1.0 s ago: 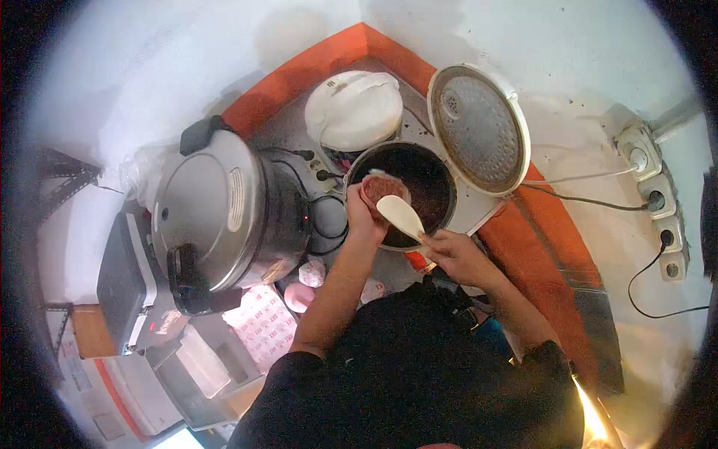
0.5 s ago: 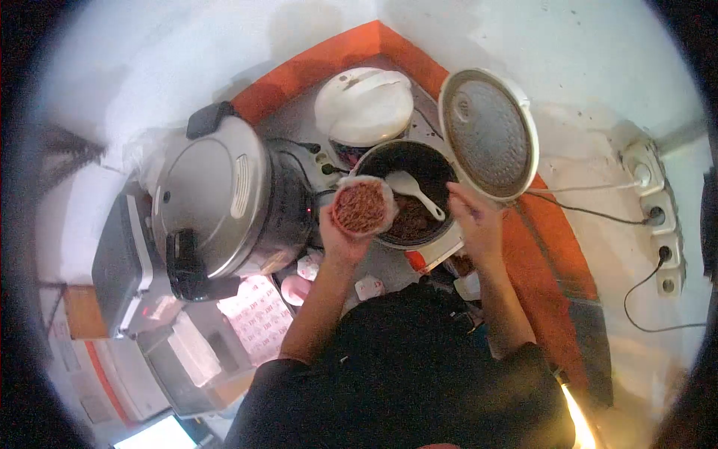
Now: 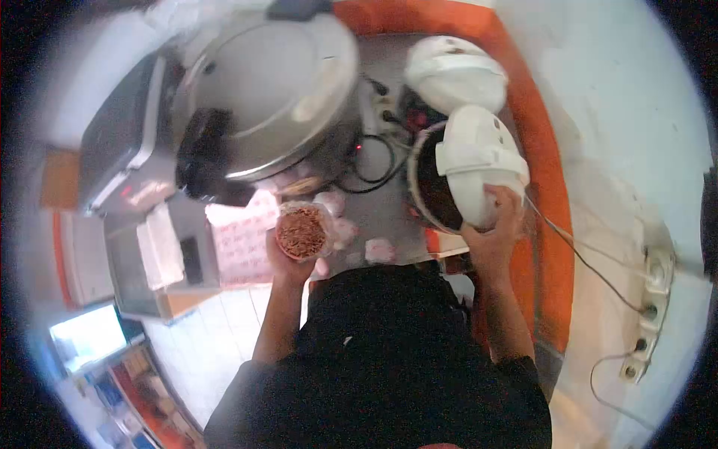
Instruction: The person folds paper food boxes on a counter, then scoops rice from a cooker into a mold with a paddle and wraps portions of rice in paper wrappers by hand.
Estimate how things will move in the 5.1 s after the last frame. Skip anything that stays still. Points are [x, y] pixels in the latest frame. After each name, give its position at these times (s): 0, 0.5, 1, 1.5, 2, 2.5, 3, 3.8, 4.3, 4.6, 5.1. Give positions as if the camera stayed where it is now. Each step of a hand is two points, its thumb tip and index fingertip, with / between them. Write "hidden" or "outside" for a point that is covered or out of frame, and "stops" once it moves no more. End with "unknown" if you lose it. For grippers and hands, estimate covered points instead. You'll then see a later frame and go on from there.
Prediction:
small red rice mold: [302, 232] [236, 253] [251, 239] [246, 239] [286, 239] [385, 202] stops
white lid of the floral rice cooker: [482, 163] [456, 171] stops
portion of red-brown rice: [302, 232] hidden hidden hidden [191, 250] [191, 250] [191, 250] [191, 250] [191, 250] hidden hidden
pink printed paper wrapper: [246, 238] [246, 238] [246, 238] [246, 238] [246, 238] [246, 238] [246, 240] [242, 248] [248, 256] [240, 261] [248, 240]
left hand: [278, 225]/[300, 210] [232, 255]/[227, 245] [230, 261]/[216, 234] [212, 232]/[208, 219] [194, 258]/[176, 246] [216, 226]/[211, 208] [225, 219]/[224, 207] [215, 241]/[215, 234] [222, 259]/[222, 253] [211, 267]/[213, 259] [229, 240]/[229, 236]
right hand: [481, 218]/[498, 186] [446, 217]/[442, 199] [237, 249]/[235, 232] [227, 255]/[222, 233] [247, 250]/[262, 227] [364, 203]/[382, 192] [302, 229]/[306, 218] [247, 257]/[233, 233] [252, 259]/[240, 237] [249, 261]/[245, 241] [244, 235]/[252, 231]

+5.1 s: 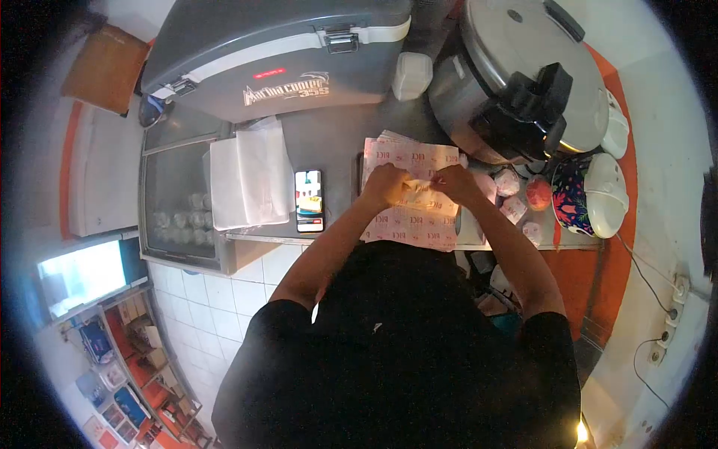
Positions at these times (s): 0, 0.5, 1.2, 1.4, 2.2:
left hand: [407, 187]/[404, 183] [395, 186]/[395, 178] [390, 190]/[393, 189] [397, 188]/[397, 183] [413, 222]/[418, 202]
right hand: [430, 187]/[435, 184] [429, 188]/[429, 183] [430, 188]/[432, 180] [429, 181]/[434, 176] [424, 208]/[445, 180]

